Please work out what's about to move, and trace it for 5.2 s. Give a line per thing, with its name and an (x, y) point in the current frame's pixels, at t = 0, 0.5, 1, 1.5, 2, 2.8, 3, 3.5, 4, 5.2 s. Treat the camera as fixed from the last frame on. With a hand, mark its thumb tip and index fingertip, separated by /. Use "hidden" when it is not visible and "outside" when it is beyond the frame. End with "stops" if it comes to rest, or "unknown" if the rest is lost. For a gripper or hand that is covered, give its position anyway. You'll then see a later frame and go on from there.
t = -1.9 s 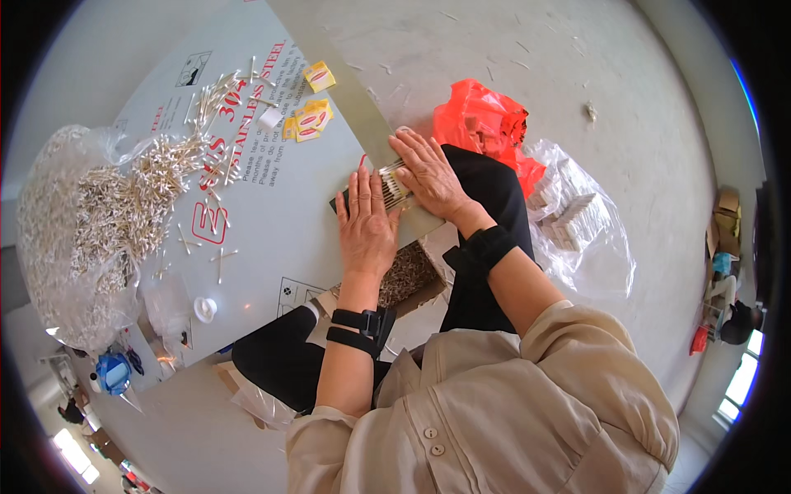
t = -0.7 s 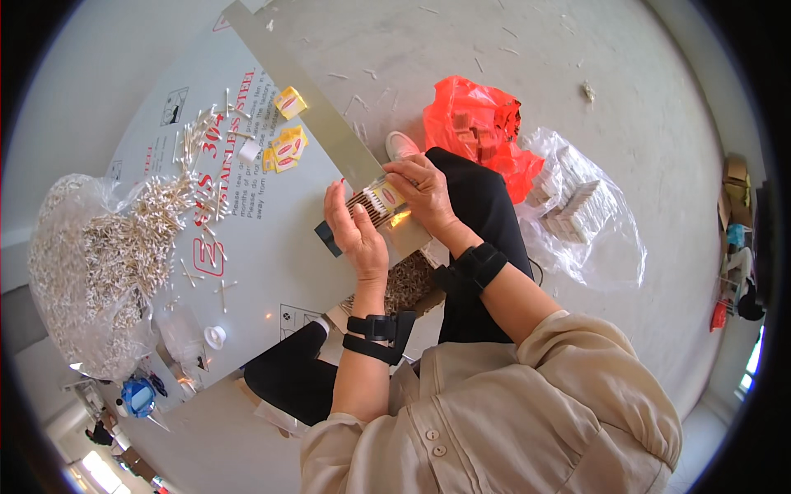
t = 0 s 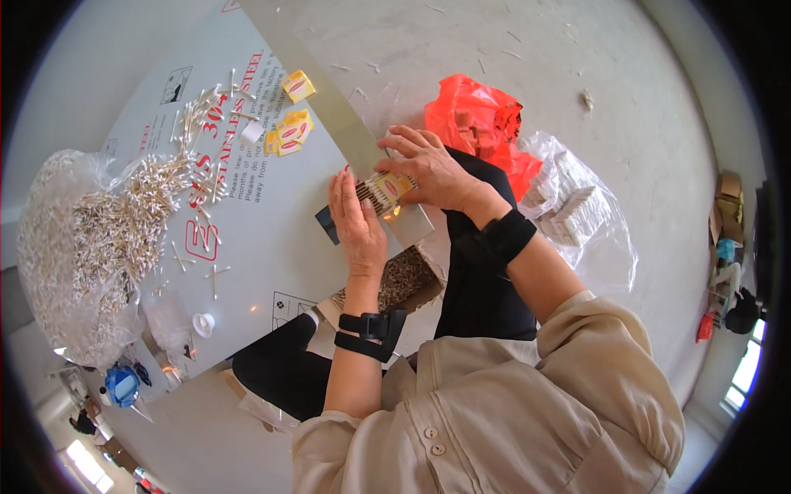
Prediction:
clear plastic packet with yellow label: (397, 184) (397, 183) (396, 183) (396, 183) (397, 181) (410, 174) (403, 177) stops
row of cotton swabs: (377, 194) (373, 196) (381, 190) (389, 186) (392, 184) hidden hidden hidden hidden hidden
row of cotton swabs: hidden hidden hidden hidden hidden hidden hidden hidden (236, 180) (292, 243)
left hand: (365, 201)/(349, 171) (383, 215)/(350, 180) (386, 209)/(354, 176) (377, 191)/(343, 167) (360, 180)/(341, 158) (231, 280)/(217, 272) (222, 274)/(213, 269) (255, 210)/(236, 191) (251, 192)/(241, 188) (261, 246)/(256, 239)
right hand: (408, 201)/(381, 167) (403, 156)/(410, 137) (404, 154)/(408, 158) (406, 153)/(407, 157) (404, 154)/(404, 158) (387, 191)/(383, 183) (341, 249)/(338, 245) (312, 240)/(294, 224) (310, 239)/(310, 236) (313, 244)/(294, 226)

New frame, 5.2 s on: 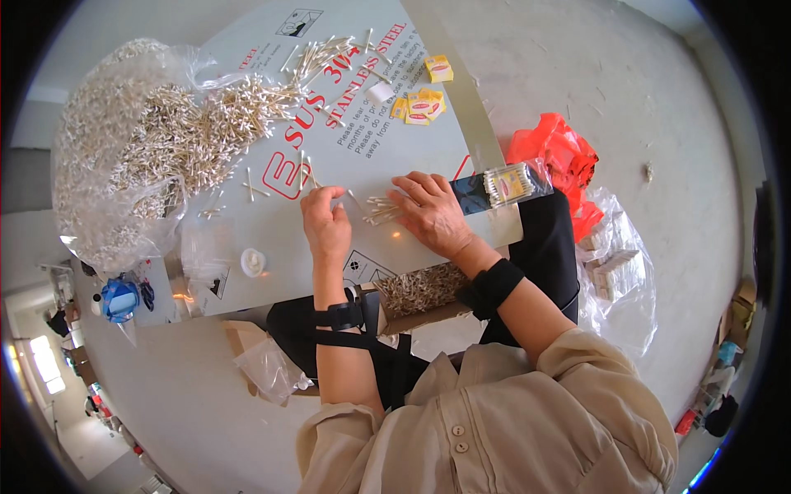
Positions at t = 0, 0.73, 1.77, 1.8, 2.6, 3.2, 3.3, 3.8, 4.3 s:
row of cotton swabs: (386, 209) (399, 220) (394, 211) (395, 212) (405, 208) (416, 213) stops
left hand: (348, 202)/(346, 194) (343, 178)/(333, 174) (358, 194)/(354, 195) (360, 194)/(356, 195) (429, 231)/(393, 194) (427, 224)/(396, 182) (427, 227)/(397, 183) (398, 218)/(395, 202) (397, 201)/(396, 197)
right hand: (405, 217)/(396, 194) (421, 227)/(414, 217) (419, 225)/(415, 216) (419, 224)/(414, 216) (416, 210)/(413, 202) (446, 216)/(442, 200) (446, 221)/(445, 209) (450, 225)/(451, 222) (443, 228)/(445, 223)

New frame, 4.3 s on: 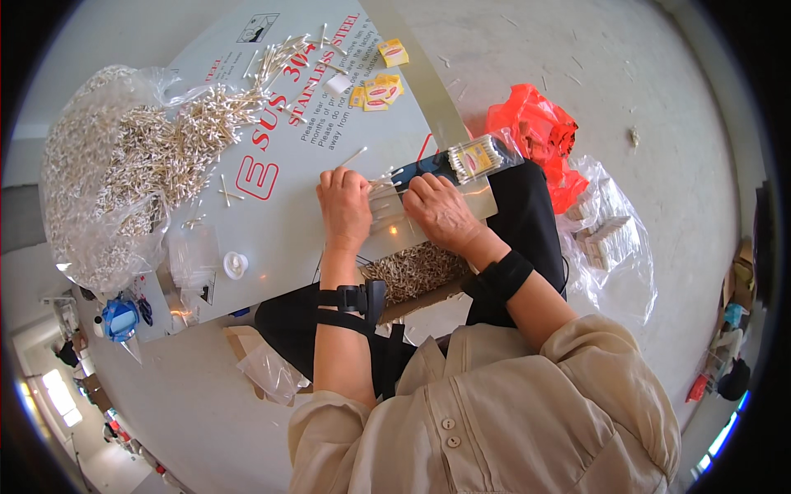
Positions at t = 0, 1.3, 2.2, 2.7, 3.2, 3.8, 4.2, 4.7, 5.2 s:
row of cotton swabs: (386, 198) (379, 196) (380, 196) (384, 197) (382, 190) (392, 191) (392, 191) (393, 191) (401, 188)
left hand: (367, 189)/(364, 185) (348, 218)/(345, 211) (352, 170)/(351, 165) (361, 173)/(359, 170) (356, 171)/(355, 166) (368, 184)/(365, 181) (363, 178)/(362, 169) (368, 178)/(348, 159) (411, 209)/(387, 165)
right hand: (414, 211)/(416, 205) (410, 228)/(407, 215) (422, 168)/(414, 160) (387, 140)/(387, 136) (414, 178)/(415, 171) (415, 189)/(417, 176) (419, 181)/(419, 161) (406, 165)/(402, 147) (431, 163)/(426, 149)

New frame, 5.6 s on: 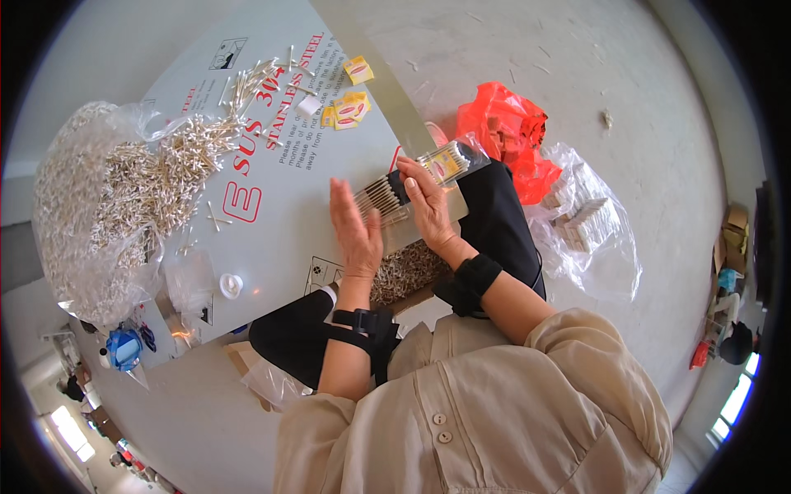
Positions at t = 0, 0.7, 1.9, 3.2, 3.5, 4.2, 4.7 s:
left hand: (388, 212)/(355, 180) (355, 204)/(333, 175) (383, 218)/(331, 190) unknown
right hand: (407, 179)/(399, 165) (401, 207)/(393, 169) (418, 211)/(414, 179) (412, 198)/(408, 195) (411, 200)/(408, 197) (408, 197)/(404, 188) (406, 198)/(401, 187)

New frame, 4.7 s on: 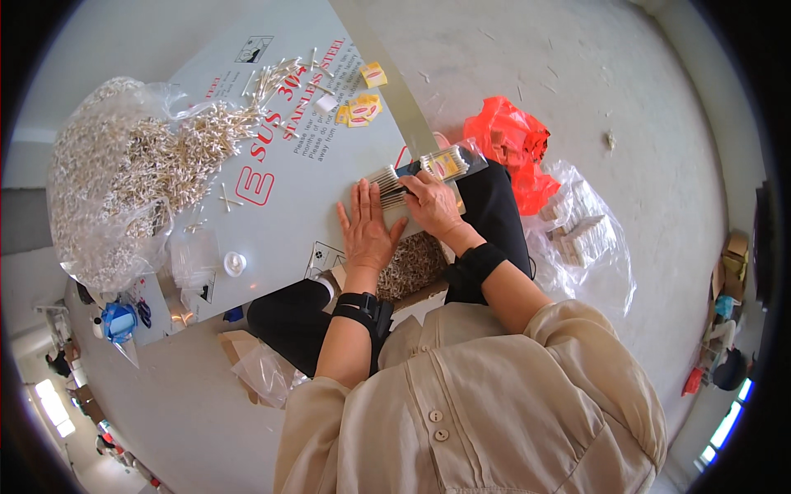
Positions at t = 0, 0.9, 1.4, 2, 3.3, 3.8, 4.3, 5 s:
row of cotton swabs: (383, 188) (383, 190) (382, 191) (383, 192) (389, 191) (402, 185) (411, 181) (423, 176)
right hand: (407, 195)/(403, 185) (404, 190)/(400, 182) (408, 190)/(397, 168) (398, 181)/(390, 173) (407, 206)/(393, 181) (423, 197)/(408, 177) (442, 192)/(446, 149) (441, 194)/(443, 151)

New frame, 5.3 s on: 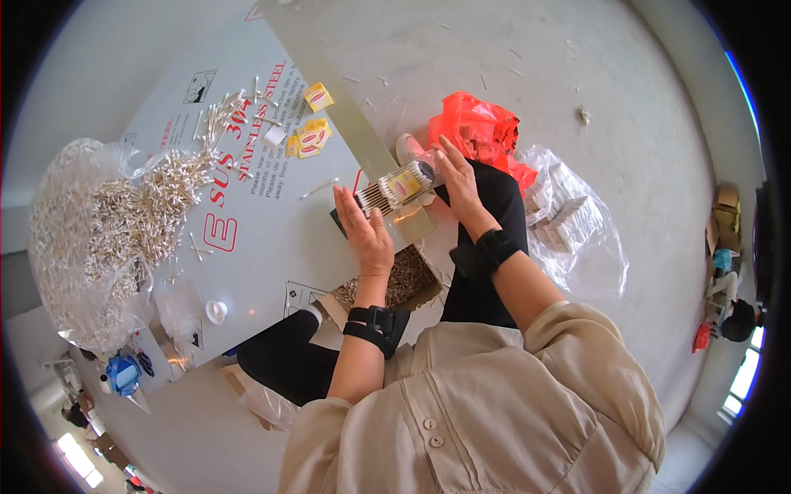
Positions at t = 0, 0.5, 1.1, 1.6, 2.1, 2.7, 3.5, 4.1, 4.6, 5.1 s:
row of cotton swabs: (377, 198) (385, 195) (396, 185) hidden hidden hidden hidden hidden hidden hidden
handful of loose cotton swabs: hidden hidden hidden (179, 184) (177, 173) (233, 205) (228, 223) stops
handful of loose cotton swabs: hidden hidden hidden (154, 218) (154, 218) (154, 218) (164, 199) (193, 198) stops
left hand: (381, 206)/(348, 185) (370, 193)/(348, 172) (392, 183)/(372, 161) (223, 238)/(204, 235) (196, 182)/(181, 164) (244, 216)/(235, 205) (170, 207)/(158, 200) (249, 258)/(224, 257) (241, 255)/(230, 249) (241, 236)/(234, 219)
right hand: (426, 162)/(428, 140) (412, 159)/(400, 161) (412, 158)/(400, 158) (386, 203)/(379, 189) (356, 245)/(350, 235) (353, 243)/(346, 233) (355, 244)/(348, 234) (350, 241)/(343, 232) (287, 229)/(285, 189) (265, 236)/(263, 198)

